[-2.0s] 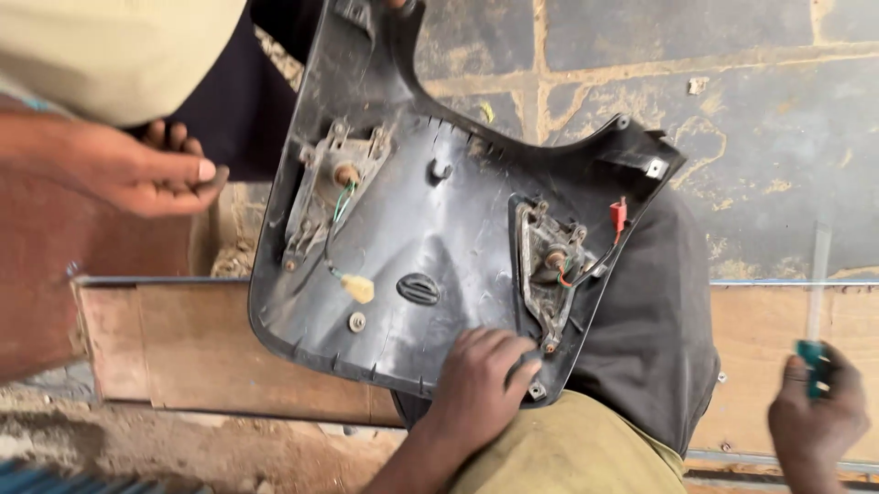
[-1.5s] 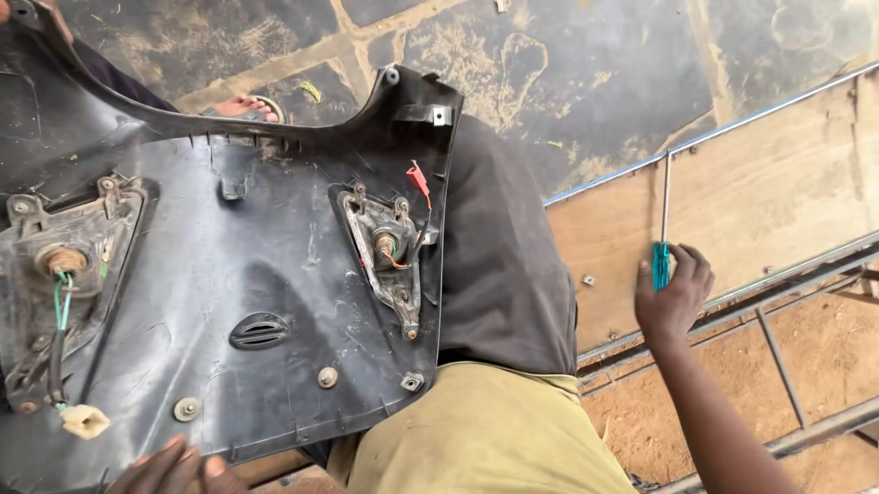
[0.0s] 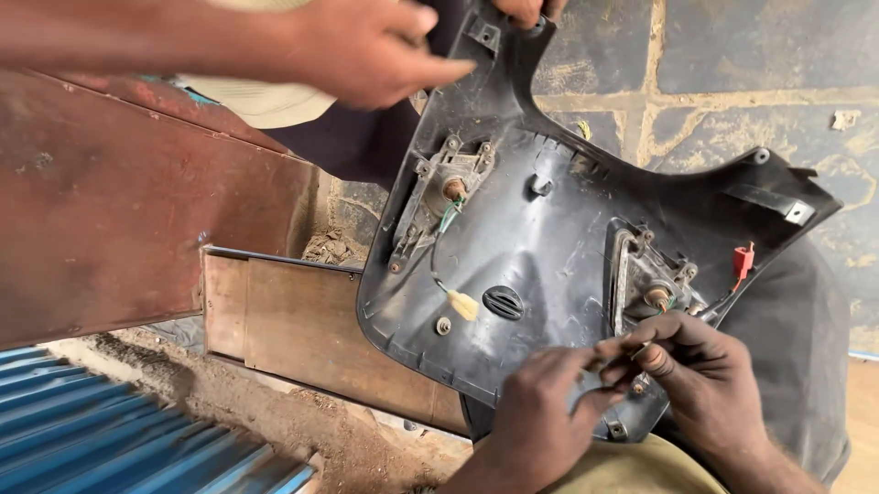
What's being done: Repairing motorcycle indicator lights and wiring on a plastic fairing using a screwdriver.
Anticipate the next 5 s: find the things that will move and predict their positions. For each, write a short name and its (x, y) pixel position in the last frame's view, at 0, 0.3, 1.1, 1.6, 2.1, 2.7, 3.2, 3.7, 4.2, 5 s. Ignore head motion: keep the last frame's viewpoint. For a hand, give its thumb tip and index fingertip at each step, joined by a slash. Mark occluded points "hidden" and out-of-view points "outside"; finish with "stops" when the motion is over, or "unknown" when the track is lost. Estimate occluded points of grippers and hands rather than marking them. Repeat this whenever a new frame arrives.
black plastic motorcycle fairing: (522, 254) (522, 254) (522, 254) (522, 254) (522, 254) (522, 254) (522, 254) (522, 254) (522, 254) (505, 240)
small metal U-clip: hidden (600, 347) (576, 267) (567, 283) (574, 229) (599, 233) (617, 235) (625, 239) (557, 161) (452, 42)
left hand: (626, 406)/(609, 372) (607, 387)/(580, 348) (569, 279)/(545, 244) (570, 276)/(563, 277) (571, 221)/(570, 210) (586, 214)/(589, 205) (618, 240)/(611, 230) (619, 243)/(619, 234) (584, 186)/(584, 186) (452, 49)/(452, 43)
right hand: (645, 350)/(630, 341) (601, 353)/(598, 358) (598, 261)/(578, 252) (573, 295)/(575, 287) (583, 239)/(589, 227) (633, 251)/(631, 223) (624, 232)/(622, 229) (646, 229)/(635, 233) (637, 223)/(656, 194) (587, 306)/(591, 289)

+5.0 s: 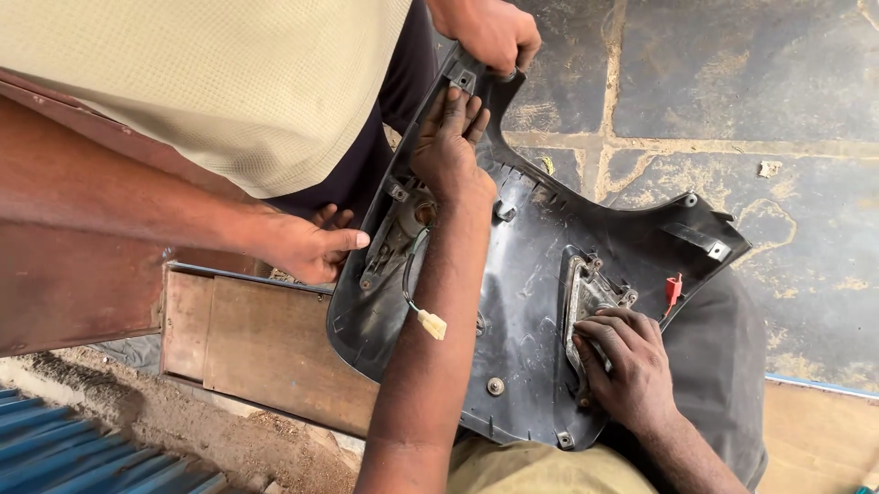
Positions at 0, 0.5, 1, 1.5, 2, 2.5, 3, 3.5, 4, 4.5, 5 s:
black plastic motorcycle fairing: (500, 274) (497, 269) (503, 269) (509, 267) (516, 267) (507, 273) (509, 275) stops
small metal U-clip: (457, 86) (460, 78) (466, 83) (480, 67) (486, 63) (483, 73) (483, 76) (490, 72) (485, 74) (495, 78) (504, 82)
left hand: (457, 93)/(457, 87) (459, 86)/(459, 79) (460, 93)/(463, 86) (478, 77)/(479, 75) (482, 64)/(489, 75) (468, 78)/(487, 82) (474, 84)/(488, 82) (490, 79)/(502, 84) (485, 73)/(497, 93) (482, 85)/(488, 83) (482, 90)/(488, 87)
right hand: (576, 341)/(580, 324) (571, 339)/(574, 321) (570, 343)/(572, 326) (561, 348)/(566, 329) (554, 359)/(554, 341) (556, 362)/(556, 344) (556, 365)/(557, 349) (555, 372)/(556, 352) (554, 381)/(554, 357) (560, 378)/(559, 353) (564, 375)/(565, 352)

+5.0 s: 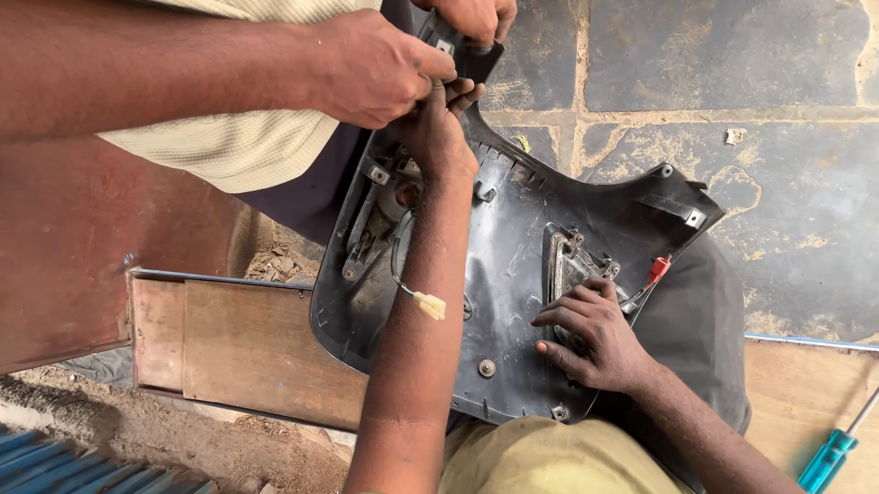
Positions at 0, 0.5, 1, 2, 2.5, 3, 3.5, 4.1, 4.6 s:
black plastic motorcycle fairing: (483, 254) (466, 224) (466, 224) (466, 224) (466, 224) (466, 224) (466, 224) (462, 259) (466, 258)
small metal U-clip: hidden (641, 290) (703, 236) (628, 189) (632, 188) (616, 191) (622, 196) (626, 184) (630, 178)
left hand: (431, 67)/(437, 64) (560, 254)/(565, 257) (596, 229)/(598, 222) (624, 193)/(625, 184) (627, 194)/(624, 187) (615, 200)/(615, 191) (613, 194)/(610, 191) (620, 184)/(620, 183) (629, 180)/(627, 178)
right hand: (539, 349)/(539, 327) (643, 301)/(651, 281) (711, 236)/(717, 222) (642, 196)/(636, 184) (645, 176)/(642, 184) (628, 185)/(628, 193) (630, 200)/(629, 186) (636, 191)/(658, 182) (638, 186)/(651, 162)

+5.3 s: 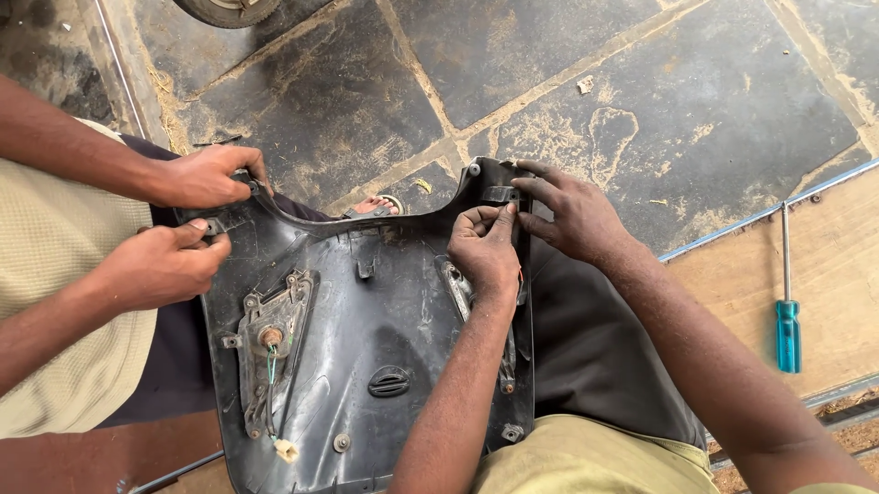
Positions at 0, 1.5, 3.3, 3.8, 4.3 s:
black plastic motorcycle fairing: (378, 329) (386, 335) (392, 304) (348, 302) (217, 375)
teal-handled screwdriver: (787, 299) (787, 299) (787, 299) (787, 299) (610, 339)
small metal U-clip: (511, 198) (519, 205) (535, 164) stops
left hand: (508, 206)/(499, 214) (520, 211)/(513, 205) (521, 306)/(516, 294) (443, 322)/(440, 315) (425, 403)/(413, 384)
right hand: (521, 222)/(517, 183) (526, 220)/(528, 193) (584, 262)/(590, 230) unknown

